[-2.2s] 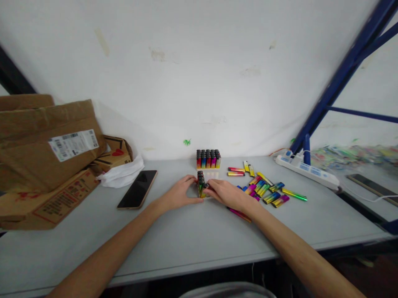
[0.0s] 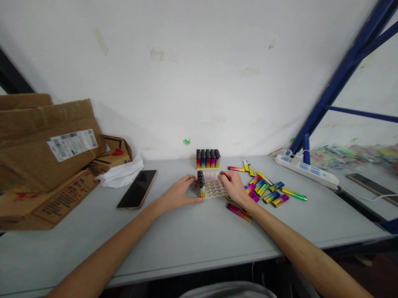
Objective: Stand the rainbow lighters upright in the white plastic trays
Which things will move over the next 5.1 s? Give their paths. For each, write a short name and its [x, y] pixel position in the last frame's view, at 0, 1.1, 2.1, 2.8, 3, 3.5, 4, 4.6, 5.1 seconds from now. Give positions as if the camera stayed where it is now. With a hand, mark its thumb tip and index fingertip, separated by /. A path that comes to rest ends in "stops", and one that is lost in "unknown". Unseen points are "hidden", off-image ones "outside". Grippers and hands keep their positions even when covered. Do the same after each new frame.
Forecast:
red-gold lighter: [223, 175] [209, 177] stops
red-gold lighter: [235, 169] [235, 169] [231, 168] [227, 173] [227, 175] [225, 173] [211, 181] [206, 182] [206, 183]
right hand: [219, 176]/[226, 183] [208, 179]/[211, 182] [226, 171]/[225, 168] [218, 169]/[227, 179] [220, 173]/[228, 181] [216, 171]/[224, 180] [210, 179]/[216, 185] [205, 185]/[209, 183] [244, 165]/[246, 162]

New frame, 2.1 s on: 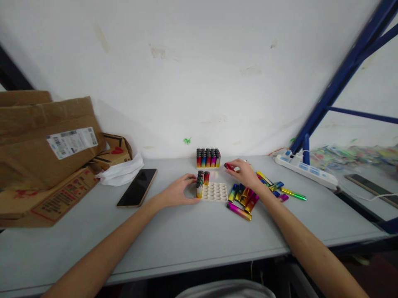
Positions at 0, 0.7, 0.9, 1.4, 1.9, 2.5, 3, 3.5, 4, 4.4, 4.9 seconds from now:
red-gold lighter: [231, 167] [227, 172] [227, 174] [225, 173] [211, 180] [206, 181] stops
silver-gold lighter: [246, 165] [246, 165] [246, 165] [246, 165] [246, 165] [246, 165] [247, 165] [236, 163] [225, 163] [224, 171] [222, 175]
right hand: [226, 170]/[225, 167] [218, 168]/[227, 178] [220, 172]/[228, 180] [216, 170]/[224, 179] [210, 178]/[215, 184] [205, 184]/[208, 182] [244, 164]/[245, 162] [238, 166]/[234, 162] [221, 169]/[224, 164] [223, 161]/[222, 178] [218, 168]/[222, 179]

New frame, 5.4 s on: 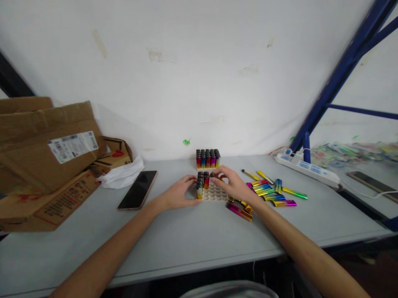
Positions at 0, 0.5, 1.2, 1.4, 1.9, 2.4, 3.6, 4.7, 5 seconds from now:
silver-gold lighter: [217, 176] [208, 184] [204, 183] stops
blue-gold lighter: [233, 193] [233, 193] [233, 193] [233, 193] [234, 185] [234, 181] [224, 174] [212, 182] [208, 182]
right hand: [212, 178]/[213, 180] [208, 183]/[210, 182] [232, 173]/[234, 175] [236, 180]/[239, 180] [226, 189]/[232, 183] [234, 182]/[232, 181] [222, 164]/[224, 180] [208, 179]/[212, 182] [206, 182]/[208, 184]

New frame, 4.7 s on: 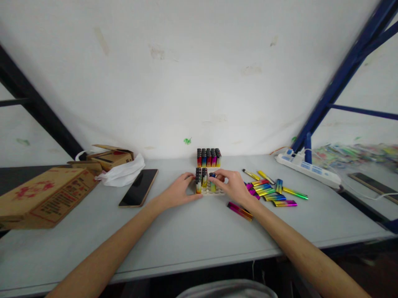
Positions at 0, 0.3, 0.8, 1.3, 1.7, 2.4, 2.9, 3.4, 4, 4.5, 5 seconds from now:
blue-gold lighter: [213, 181] [208, 181] [205, 184] [205, 184] [205, 184] [205, 184] [205, 184] [205, 184] hidden hidden hidden
silver-gold lighter: [251, 175] [251, 175] [251, 175] [251, 175] [244, 168] [223, 175] [221, 174] [208, 187] [203, 187] stops
gold metallic lighter: [266, 176] [266, 176] [266, 176] [266, 176] [266, 176] [266, 176] [266, 176] [266, 176] [266, 176] [262, 174] [231, 166]
right hand: [209, 178]/[212, 181] [206, 181]/[208, 183] [203, 185]/[207, 184] [242, 166]/[243, 162] [239, 168]/[240, 168] [218, 175]/[226, 183] [215, 173]/[222, 181] [208, 183]/[214, 189] [212, 179]/[216, 183] [264, 176]/[263, 173] [229, 166]/[231, 162]

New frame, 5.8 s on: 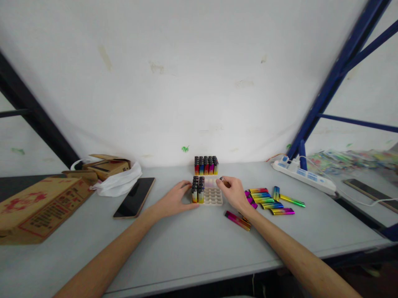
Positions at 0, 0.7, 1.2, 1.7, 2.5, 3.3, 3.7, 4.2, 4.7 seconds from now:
gold metallic lighter: [223, 180] [216, 180] [210, 187] stops
blue-gold lighter: [236, 197] [236, 197] [236, 197] [236, 197] [238, 172] [222, 182] [218, 185] [214, 188] [209, 189]
right hand: [217, 180]/[227, 189] [213, 180]/[216, 188] [209, 184]/[213, 190] [229, 178]/[227, 179] [236, 173]/[237, 170] [220, 173]/[222, 189] [215, 177]/[218, 191] [211, 184]/[213, 187] [208, 185]/[212, 190]

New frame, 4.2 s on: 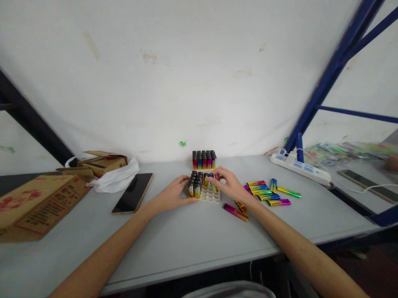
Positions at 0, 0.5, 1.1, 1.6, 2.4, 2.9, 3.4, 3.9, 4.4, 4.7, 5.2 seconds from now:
red-gold lighter: [256, 184] [256, 184] [251, 180] [248, 178] [225, 171] [221, 177] [218, 179] [208, 184] stops
right hand: [209, 178]/[211, 181] [206, 179]/[210, 183] [232, 174]/[230, 175] [253, 180]/[254, 179] [224, 162]/[222, 167] [214, 178]/[222, 185] [210, 179]/[216, 186] [209, 179]/[214, 188] [206, 185]/[212, 188] [206, 187]/[212, 191] [254, 207]/[250, 187]

